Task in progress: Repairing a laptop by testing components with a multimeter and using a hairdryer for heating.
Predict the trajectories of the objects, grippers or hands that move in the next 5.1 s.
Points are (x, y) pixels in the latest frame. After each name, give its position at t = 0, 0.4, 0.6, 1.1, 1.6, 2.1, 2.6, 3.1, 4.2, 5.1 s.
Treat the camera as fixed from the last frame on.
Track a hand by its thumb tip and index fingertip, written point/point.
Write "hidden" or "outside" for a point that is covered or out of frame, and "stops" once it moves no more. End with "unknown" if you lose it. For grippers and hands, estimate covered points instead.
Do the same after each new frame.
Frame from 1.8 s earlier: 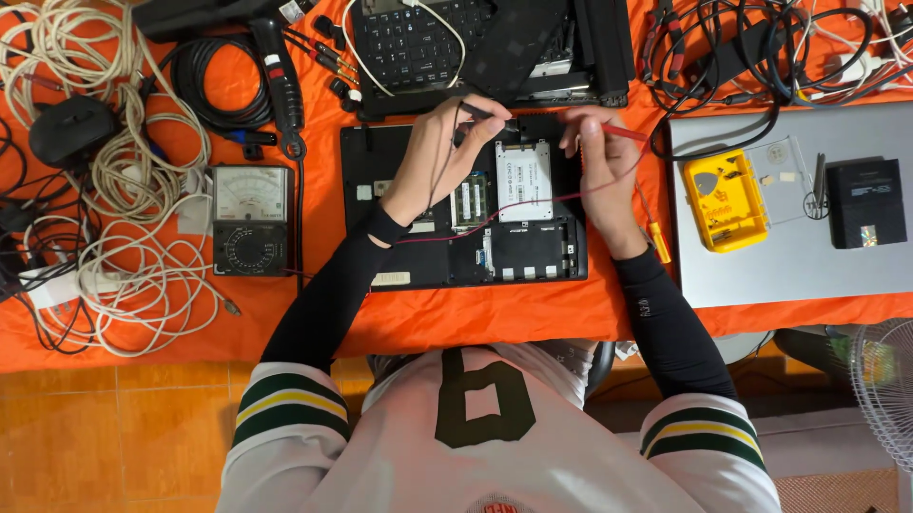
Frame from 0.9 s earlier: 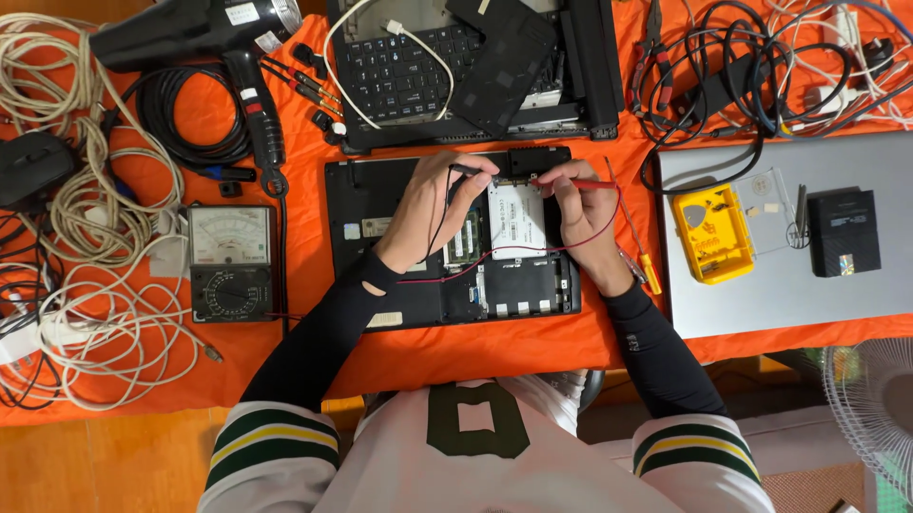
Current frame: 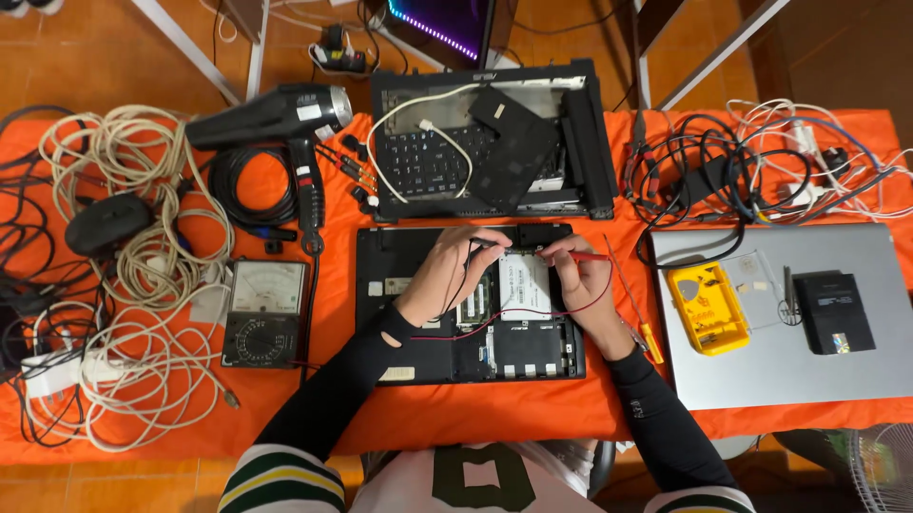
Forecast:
left hand: (499, 248)/(503, 242) (496, 251)/(500, 244) (495, 254)/(499, 247) (498, 260)/(502, 250) (499, 254)/(501, 248) (496, 256)/(498, 247) (495, 260)/(496, 251) (497, 259)/(499, 250) (495, 258)/(496, 250) (488, 257)/(491, 256)

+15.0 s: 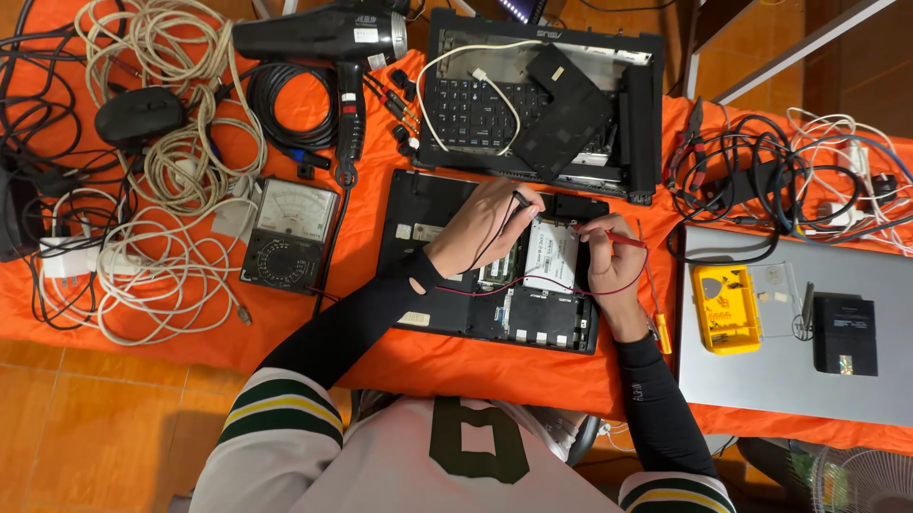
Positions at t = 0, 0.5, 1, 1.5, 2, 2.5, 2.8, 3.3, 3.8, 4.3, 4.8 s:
right hand: (598, 228)/(586, 232) (598, 230)/(585, 233) (601, 229)/(588, 232) (599, 230)/(586, 232) (597, 231)/(584, 234) (598, 233)/(585, 235) (594, 232)/(581, 238) (588, 236)/(576, 240) (598, 230)/(586, 238) (587, 232)/(576, 241) (581, 234)/(571, 242)

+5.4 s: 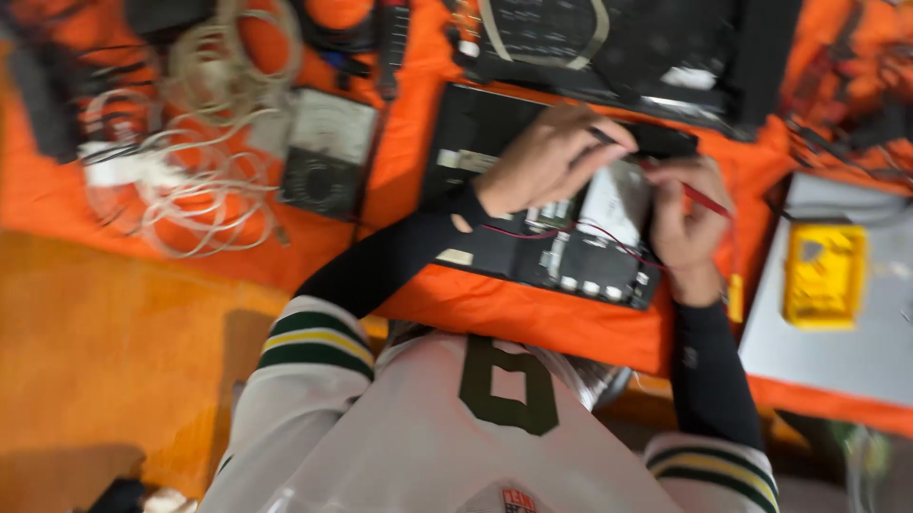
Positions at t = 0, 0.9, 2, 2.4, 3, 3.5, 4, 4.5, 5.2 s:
black multimeter probe: (606, 140) (606, 150) (603, 158) (606, 158) (606, 154) (605, 154) (606, 154) (600, 151) (596, 152)
red multimeter probe: (696, 195) (686, 202) (677, 212) (683, 208) stops

